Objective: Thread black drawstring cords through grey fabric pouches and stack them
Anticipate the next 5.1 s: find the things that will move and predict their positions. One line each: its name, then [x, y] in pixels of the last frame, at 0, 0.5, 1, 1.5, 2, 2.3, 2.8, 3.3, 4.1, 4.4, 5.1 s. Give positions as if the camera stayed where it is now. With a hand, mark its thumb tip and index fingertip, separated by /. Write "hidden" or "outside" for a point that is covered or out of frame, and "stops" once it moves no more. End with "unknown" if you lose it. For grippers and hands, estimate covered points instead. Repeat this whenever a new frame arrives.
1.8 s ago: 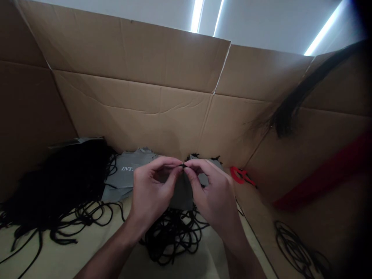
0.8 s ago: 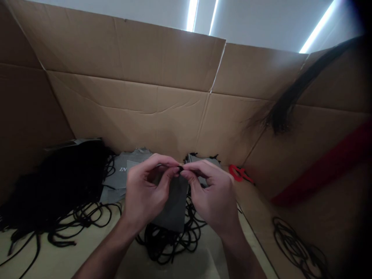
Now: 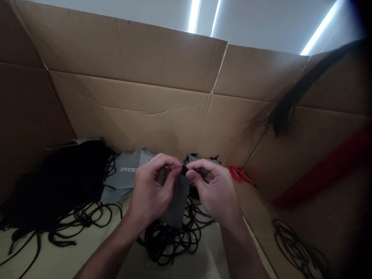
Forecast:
grey INTEX fabric pouch: [176, 204] [181, 200] [177, 214] [183, 214] [183, 203] [179, 196] [169, 187] [187, 187] [190, 184] [188, 186] [184, 200]
black drawstring cord: [184, 169] [185, 168] [182, 166] [184, 165] [184, 165] [180, 167] [172, 171] [185, 153] [191, 169] [191, 169] [188, 168]
left hand: [179, 167]/[182, 169] [185, 169]/[185, 172] [181, 167]/[181, 171] [184, 171]/[184, 167] [183, 168]/[183, 166] [178, 165]/[177, 167] [171, 161]/[165, 162] [189, 171]/[192, 163] [184, 173]/[192, 168] [183, 170]/[192, 169] [182, 169]/[190, 170]
right hand: [186, 170]/[185, 170] [188, 169]/[185, 170] [185, 168]/[183, 168] [188, 167]/[186, 168] [189, 168]/[186, 171] [183, 174]/[182, 169] [183, 182]/[182, 187] [190, 167]/[188, 166] [197, 168]/[196, 169] [200, 168]/[198, 171] [201, 164]/[196, 163]

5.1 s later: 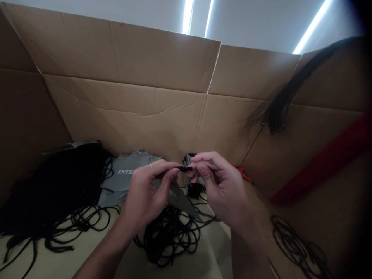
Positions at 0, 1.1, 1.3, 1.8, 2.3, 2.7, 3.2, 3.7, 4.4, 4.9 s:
grey INTEX fabric pouch: [180, 200] [171, 189] [182, 210] [177, 218] [176, 221] [170, 227] [167, 224] [166, 223] [160, 224] [164, 226]
black drawstring cord: [184, 168] [183, 176] [188, 173] [187, 177] [187, 181] [184, 174] [187, 177] [183, 183] [182, 179] [186, 176]
left hand: [178, 170]/[186, 170] [183, 180]/[188, 176] [184, 177]/[187, 178] [179, 177]/[181, 186] [183, 180]/[183, 190] [180, 174]/[179, 187] [178, 176]/[178, 187] [180, 182]/[181, 192] [177, 176]/[175, 189] [177, 177]/[175, 190]
right hand: [196, 164]/[191, 163] [194, 171]/[191, 178] [201, 168]/[198, 174] [192, 175]/[193, 166] [183, 186]/[191, 181] [192, 170]/[187, 172] [193, 172]/[196, 176] [183, 190]/[191, 185] [194, 172]/[187, 178] [197, 165]/[196, 173]

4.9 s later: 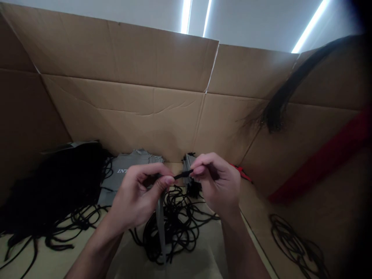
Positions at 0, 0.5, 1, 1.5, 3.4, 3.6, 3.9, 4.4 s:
grey INTEX fabric pouch: [161, 223] [159, 226] [150, 228] [150, 227] hidden [158, 231] [158, 230] [151, 230]
black drawstring cord: [183, 174] [180, 185] [179, 179] [179, 178] [183, 183] [180, 185] [183, 186] [181, 182]
right hand: [194, 164]/[192, 172] [185, 190]/[186, 186] [188, 180]/[186, 170] [189, 172]/[184, 175] [178, 191]/[181, 177] [182, 189]/[184, 187] [187, 191]/[188, 189] [188, 183]/[185, 178]

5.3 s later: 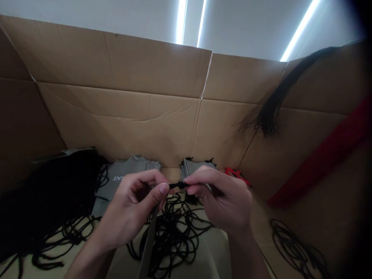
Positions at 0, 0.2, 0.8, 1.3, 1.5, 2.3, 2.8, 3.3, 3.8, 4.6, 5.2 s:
grey INTEX fabric pouch: [149, 236] [153, 238] [148, 239] [175, 192] [171, 203] [170, 197] [169, 195] [169, 190] [161, 185] [164, 209] [170, 213]
black drawstring cord: [179, 185] [181, 186] [178, 183] [189, 174] [180, 179] [179, 173] [180, 173] [179, 171] [170, 184] [170, 182] [176, 181]
left hand: [174, 182]/[166, 202] [175, 186]/[171, 202] [171, 184]/[164, 200] [164, 180]/[175, 172] [161, 179]/[177, 171] [166, 176]/[174, 174] [164, 175]/[172, 173] [164, 175]/[169, 174] [164, 170]/[164, 170] [173, 182]/[173, 177] [179, 184]/[178, 180]
right hand: [186, 186]/[185, 186] [189, 180]/[188, 185] [187, 180]/[185, 167] [181, 175]/[178, 179] [175, 180]/[171, 178] [188, 171]/[186, 169] [194, 168]/[194, 174] [193, 166]/[192, 169] [180, 182]/[180, 195] [183, 177]/[176, 186] [187, 173]/[181, 179]

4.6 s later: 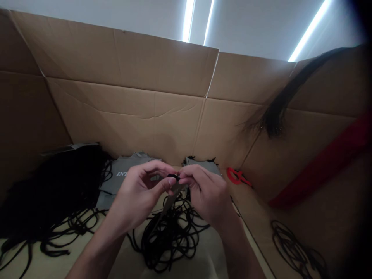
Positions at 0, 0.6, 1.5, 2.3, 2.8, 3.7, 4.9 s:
grey INTEX fabric pouch: [169, 203] [175, 207] [175, 194] [176, 189] [179, 189] [174, 198] [173, 199]
right hand: [188, 174]/[180, 182] [191, 169]/[185, 176] [183, 173]/[174, 171] [183, 174]/[177, 173] [182, 177]/[179, 176] [181, 175]/[183, 172] [178, 174]/[184, 172]

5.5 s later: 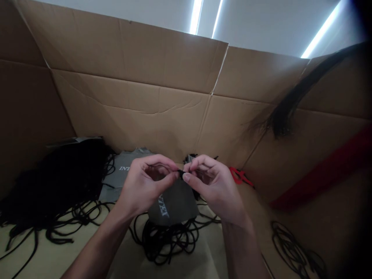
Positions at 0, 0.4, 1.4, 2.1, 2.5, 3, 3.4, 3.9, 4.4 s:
grey INTEX fabric pouch: [175, 202] [172, 220] [174, 210] [175, 205] [173, 218] [174, 213] [175, 208] [175, 220] [184, 191]
black drawstring cord: [181, 173] [183, 172] [183, 166] [181, 168] [180, 170] [182, 168] [179, 167] [179, 172] [185, 160]
left hand: [182, 174]/[178, 170] [184, 173]/[179, 169] [181, 169]/[181, 169] [177, 169]/[179, 173] [182, 169]/[179, 174] [181, 170]/[181, 169] [179, 166]/[178, 169] [176, 167]/[178, 173] [181, 169]/[186, 163]
right hand: [182, 174]/[188, 171] [184, 174]/[193, 168] [183, 172]/[193, 164] [185, 172]/[182, 168] [184, 172]/[181, 168] [185, 169]/[185, 167] [184, 170]/[182, 170] [184, 175]/[182, 174] [185, 166]/[189, 162]

